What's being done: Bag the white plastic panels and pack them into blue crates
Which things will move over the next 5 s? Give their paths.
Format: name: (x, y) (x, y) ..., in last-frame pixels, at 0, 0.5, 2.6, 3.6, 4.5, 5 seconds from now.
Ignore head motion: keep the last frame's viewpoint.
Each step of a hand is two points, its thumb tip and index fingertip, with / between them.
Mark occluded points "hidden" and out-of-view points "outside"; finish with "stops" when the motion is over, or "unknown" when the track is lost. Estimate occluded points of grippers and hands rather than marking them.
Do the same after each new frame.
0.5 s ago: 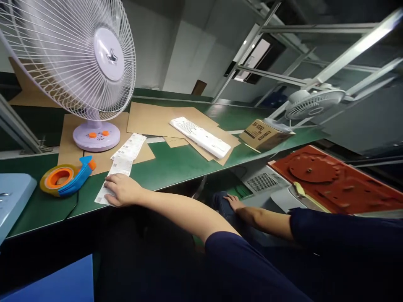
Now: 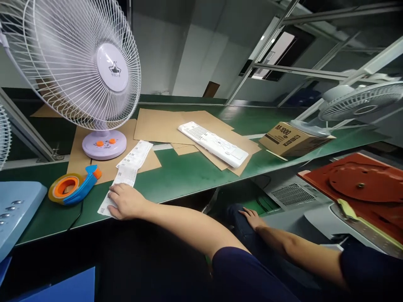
brown cardboard sheet: (165, 126) (165, 126) (165, 126) (165, 126) (163, 128) (166, 116)
right hand: (107, 209)/(109, 197) (111, 204)/(108, 195) (142, 167)/(140, 162) (148, 164)/(146, 158) (167, 144)/(167, 141) (166, 130)/(171, 131)

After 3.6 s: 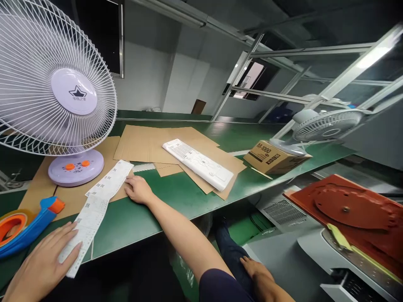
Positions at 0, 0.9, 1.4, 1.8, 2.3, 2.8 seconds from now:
white label strip: (98, 206) (95, 206) (96, 205) (93, 208) (81, 217) (51, 298)
brown cardboard sheet: (148, 144) (146, 146) (148, 134) (169, 106) (194, 104) (120, 113)
left hand: (77, 248)/(78, 231) (76, 243)/(79, 232) (74, 240)/(78, 233) (75, 241)/(78, 234) (73, 244)/(80, 235) (49, 195)/(76, 158)
right hand: (125, 189)/(123, 181) (149, 164)/(150, 160) (148, 149)/(153, 149) (162, 120)/(159, 124) (150, 151)/(151, 158) (88, 208)/(57, 201)

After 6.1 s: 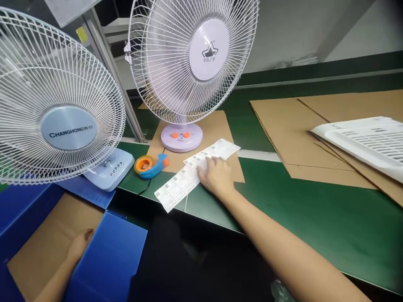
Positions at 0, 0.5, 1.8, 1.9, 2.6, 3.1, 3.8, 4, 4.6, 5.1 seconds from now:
white label strip: (196, 169) (204, 166) (209, 165) stops
left hand: (93, 228)/(94, 230) (146, 210)/(153, 207) (214, 164)/(206, 156) (212, 167)/(206, 155) (195, 191)/(198, 184) (192, 189)/(194, 186) (190, 187)/(192, 186) (190, 186)/(192, 184) (189, 182)/(190, 182) (191, 185)/(189, 184)
right hand: (200, 166)/(207, 159) (215, 160)/(224, 153) (217, 158)/(219, 150) (217, 158)/(217, 150) (218, 158)/(221, 150) (219, 159)/(224, 152) (230, 172)/(233, 166) (237, 173)/(240, 170) (235, 173)/(236, 172) (228, 174)/(229, 172)

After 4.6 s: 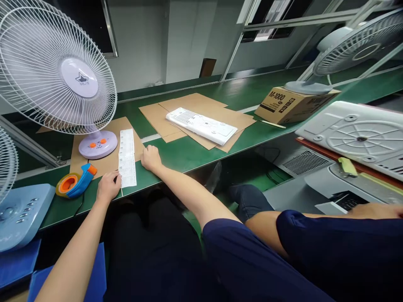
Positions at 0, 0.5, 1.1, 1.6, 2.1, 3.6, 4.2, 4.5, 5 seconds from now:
blue and orange tape dispenser: (76, 182) (76, 182) (76, 182) (76, 182) (76, 182) (69, 168) stops
left hand: (119, 176)/(121, 176) (121, 176)/(120, 177) (121, 174)/(120, 175) (122, 178)/(125, 178) (127, 179)/(128, 179) (92, 169)/(79, 167) (121, 176)/(120, 174) (120, 176)/(121, 176) (120, 176)/(121, 177)
right hand: (144, 155)/(145, 154) (141, 157)/(142, 156) (141, 155)/(143, 153) (142, 157)/(144, 159) (143, 160)/(145, 166) (142, 156)/(144, 157) (159, 146)/(158, 142) (218, 132)/(228, 130) (200, 128)/(201, 125)

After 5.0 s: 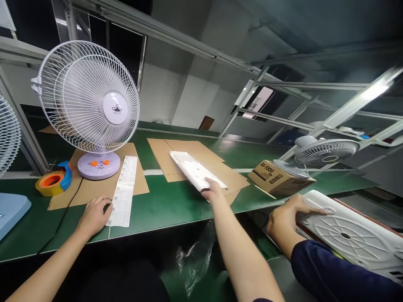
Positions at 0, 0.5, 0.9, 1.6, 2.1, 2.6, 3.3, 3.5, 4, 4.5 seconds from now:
white plastic panel: (196, 171) (178, 171) (173, 180) (177, 192) stops
clear plastic bag: hidden (173, 187) (166, 196) (152, 289) (116, 256) (112, 262) (139, 266) (132, 270) (145, 265) (132, 268)
left hand: (112, 205)/(112, 206) (111, 203)/(112, 201) (168, 207)/(171, 195) (125, 273)/(127, 273) (104, 263)/(99, 262) (79, 266)/(79, 257) (121, 280)/(132, 265) (121, 281)/(124, 282) (135, 285)/(124, 289) (112, 294)/(104, 294)
right hand: (204, 177)/(204, 174) (194, 188)/(194, 185) (192, 197)/(191, 191) (188, 207)/(191, 203) (192, 238)/(193, 240) (139, 254)/(138, 256) (121, 291)/(116, 296) (129, 282)/(125, 279) (158, 273)/(165, 257) (160, 255)/(159, 262)

